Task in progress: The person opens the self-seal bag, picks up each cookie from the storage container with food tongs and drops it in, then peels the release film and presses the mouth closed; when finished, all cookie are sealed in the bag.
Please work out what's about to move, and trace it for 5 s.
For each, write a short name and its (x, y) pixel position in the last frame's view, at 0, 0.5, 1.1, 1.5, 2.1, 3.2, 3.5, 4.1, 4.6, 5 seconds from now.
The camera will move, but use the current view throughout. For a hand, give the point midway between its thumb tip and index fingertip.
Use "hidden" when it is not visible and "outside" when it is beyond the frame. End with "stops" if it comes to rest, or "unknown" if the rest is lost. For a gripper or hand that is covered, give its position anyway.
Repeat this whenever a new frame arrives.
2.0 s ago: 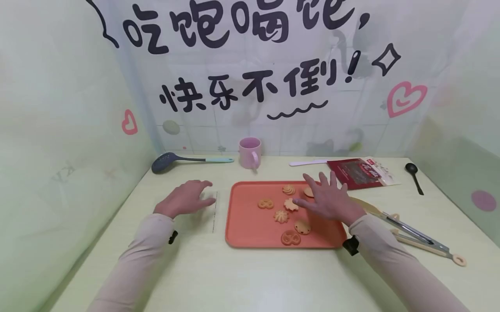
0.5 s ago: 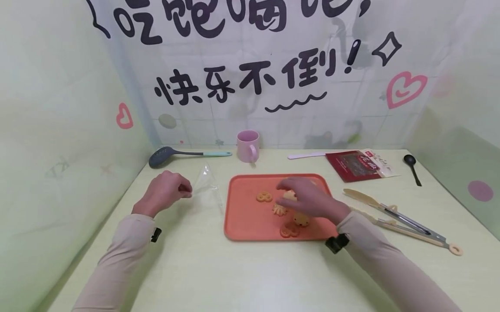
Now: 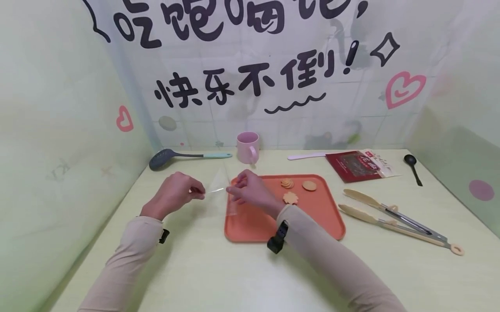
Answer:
clear self-seal bag: (219, 192) (219, 188) (219, 189) (217, 185) (212, 184) (208, 184) (210, 181) (211, 190) (213, 188) (215, 188)
beige-tipped food tongs: (399, 223) (399, 223) (399, 223) (399, 223) (399, 223) (381, 204) (370, 197) (349, 186) (345, 185) (338, 182)
left hand: (203, 197) (202, 191) (199, 185) (198, 185) (195, 188) (192, 186) (194, 186) (196, 190) stops
right hand: (232, 187) (236, 191) (236, 196) (271, 199) (388, 208) (387, 205) (375, 200) (351, 188) (349, 187) (343, 186)

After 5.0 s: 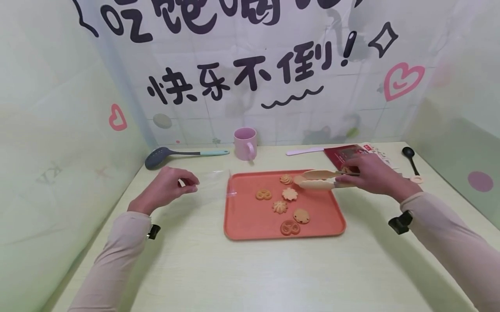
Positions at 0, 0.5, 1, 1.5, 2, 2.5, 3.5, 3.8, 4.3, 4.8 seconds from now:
clear self-seal bag: (212, 186) (216, 188) (214, 189) (205, 192) (200, 195) stops
beige-tipped food tongs: (339, 179) (315, 181) (280, 184) (247, 187) (225, 190) (214, 193) (218, 194) (235, 191) (272, 185) (293, 189)
plain round cookie: (300, 180) (272, 184) (238, 190) (209, 198) (190, 202) (179, 204) stops
left hand: (197, 189) (200, 190) (198, 191) (187, 196) (181, 198) stops
right hand: (343, 182) (314, 181) (277, 184) (245, 189) (225, 193) (212, 196) (216, 196) (232, 192) (269, 186) (290, 188)

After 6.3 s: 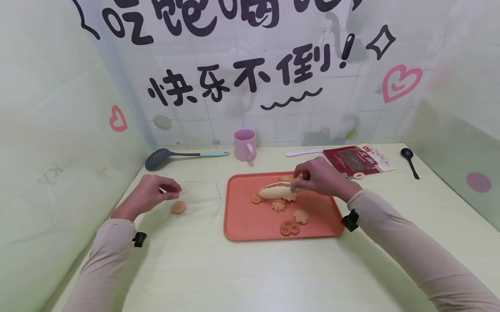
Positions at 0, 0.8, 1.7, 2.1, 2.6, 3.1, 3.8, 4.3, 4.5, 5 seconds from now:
beige-tipped food tongs: (295, 185) (287, 183) (282, 192) (280, 184) (279, 182) (275, 178) (251, 185) (241, 189) (240, 188) (233, 191)
light pretzel-shaped cookie: (257, 198) (251, 205) (249, 203) (249, 191) (248, 189) (243, 187) (218, 195) (207, 198) (206, 196) (202, 200)
right hand: (293, 185) (285, 184) (278, 192) (276, 185) (275, 183) (272, 180) (247, 188) (237, 190) (235, 190) (230, 194)

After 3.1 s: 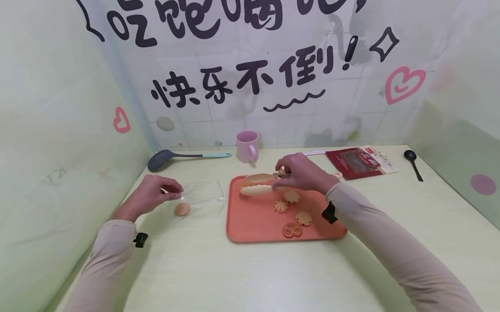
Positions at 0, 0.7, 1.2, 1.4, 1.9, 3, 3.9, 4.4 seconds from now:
beige-tipped food tongs: (278, 180) (254, 187) (243, 191) (242, 190) (236, 193) (221, 198) (294, 189) (332, 193)
light pretzel-shaped cookie: (245, 189) (220, 196) (210, 199) (208, 198) (205, 202) (190, 211) stops
right hand: (274, 182) (250, 190) (240, 192) (238, 191) (233, 195) (217, 199) (292, 188) (333, 192)

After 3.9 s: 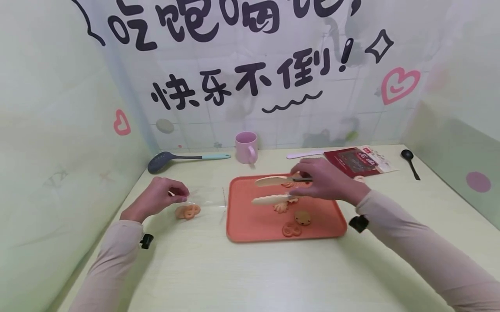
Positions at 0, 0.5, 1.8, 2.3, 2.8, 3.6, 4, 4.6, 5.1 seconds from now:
beige-tipped food tongs: (293, 188) (330, 192) (325, 189) (314, 186) (297, 185) (268, 190) (251, 192) (231, 195) (220, 200)
flat scalloped flower cookie: (292, 198) (292, 198) (286, 192) (274, 190) (260, 191) (231, 199) (217, 203) (196, 207) (185, 209)
right hand: (291, 188) (331, 191) (326, 190) (313, 187) (297, 186) (266, 190) (250, 195) (229, 197) (217, 200)

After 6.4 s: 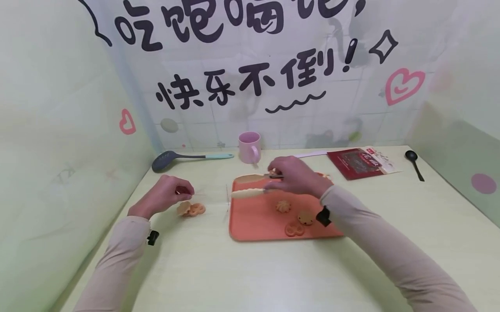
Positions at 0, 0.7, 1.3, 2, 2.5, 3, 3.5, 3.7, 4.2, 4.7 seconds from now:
beige-tipped food tongs: (268, 183) (305, 178) (310, 179) (325, 181) (323, 181) (311, 181) (295, 182) (289, 183) (274, 185) (257, 188)
swirl cookie: (291, 182) (291, 182) (291, 182) (291, 182) (291, 182) (279, 184) (263, 186) (257, 187) (240, 190) (224, 194)
right hand: (267, 183) (305, 179) (310, 179) (326, 180) (325, 183) (312, 183) (295, 183) (289, 184) (271, 186) (257, 188)

